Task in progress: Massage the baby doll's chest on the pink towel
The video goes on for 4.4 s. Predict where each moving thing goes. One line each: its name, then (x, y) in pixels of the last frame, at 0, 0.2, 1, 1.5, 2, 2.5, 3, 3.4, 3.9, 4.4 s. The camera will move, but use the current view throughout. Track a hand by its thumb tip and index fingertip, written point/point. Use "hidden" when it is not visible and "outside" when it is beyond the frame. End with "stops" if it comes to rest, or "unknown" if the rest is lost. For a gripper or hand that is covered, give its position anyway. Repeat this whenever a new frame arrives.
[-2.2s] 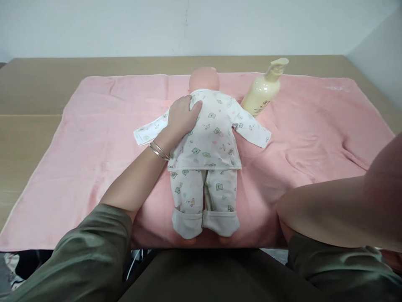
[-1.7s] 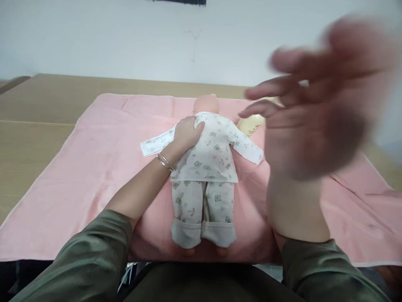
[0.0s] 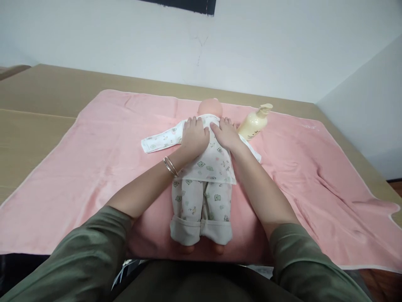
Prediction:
left hand: (204, 126)/(201, 118) (203, 125)/(203, 119) (200, 123)/(202, 125) (198, 124)/(200, 126) (200, 121)/(201, 124) (204, 128)/(201, 126) (199, 126)/(199, 128) (204, 130)/(205, 126) (202, 132)/(199, 129) (197, 120)/(196, 127)
right hand: (212, 122)/(220, 117) (209, 129)/(215, 122) (204, 136)/(204, 125) (204, 134)/(209, 122) (211, 123)/(215, 120) unknown

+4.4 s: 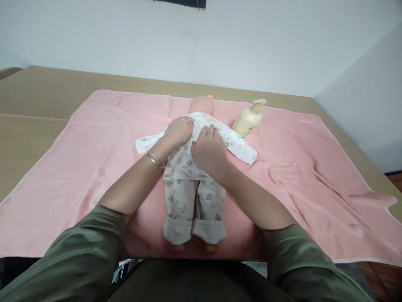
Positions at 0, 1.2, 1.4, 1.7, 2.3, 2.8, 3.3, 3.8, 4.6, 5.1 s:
left hand: (190, 118)/(190, 125) (195, 120)/(194, 123) (195, 120)/(194, 123) (195, 130)/(194, 126) (197, 128)/(195, 125) (193, 117)/(194, 123) (195, 119)/(196, 122) (198, 125)/(197, 123) (192, 125)/(194, 122) (200, 131)/(200, 122)
right hand: (196, 139)/(207, 124) (197, 130)/(204, 119) (199, 127)/(205, 118) (203, 121)/(211, 116) (205, 120)/(208, 120) (201, 135)/(203, 123) (202, 125)/(206, 115) (202, 125)/(207, 118) (199, 131)/(203, 121) (206, 122)/(207, 118)

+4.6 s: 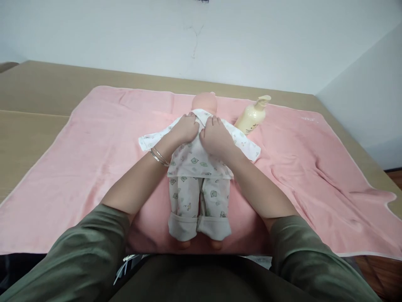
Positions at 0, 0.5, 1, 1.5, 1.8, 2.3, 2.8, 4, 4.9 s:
left hand: (196, 122)/(198, 120) (203, 129)/(203, 119) (196, 120)/(197, 121) (197, 119)/(196, 120) (198, 121)/(197, 125) (195, 118)/(196, 127) (199, 126)/(196, 134) (196, 130)/(199, 134) (198, 120)/(195, 129)
right hand: (202, 128)/(207, 118) (210, 119)/(211, 116) (202, 129)/(202, 124) (205, 122)/(210, 115) (205, 121)/(208, 115) (202, 128)/(206, 125) (206, 121)/(210, 119) (205, 119)/(210, 116) (201, 128)/(206, 117)

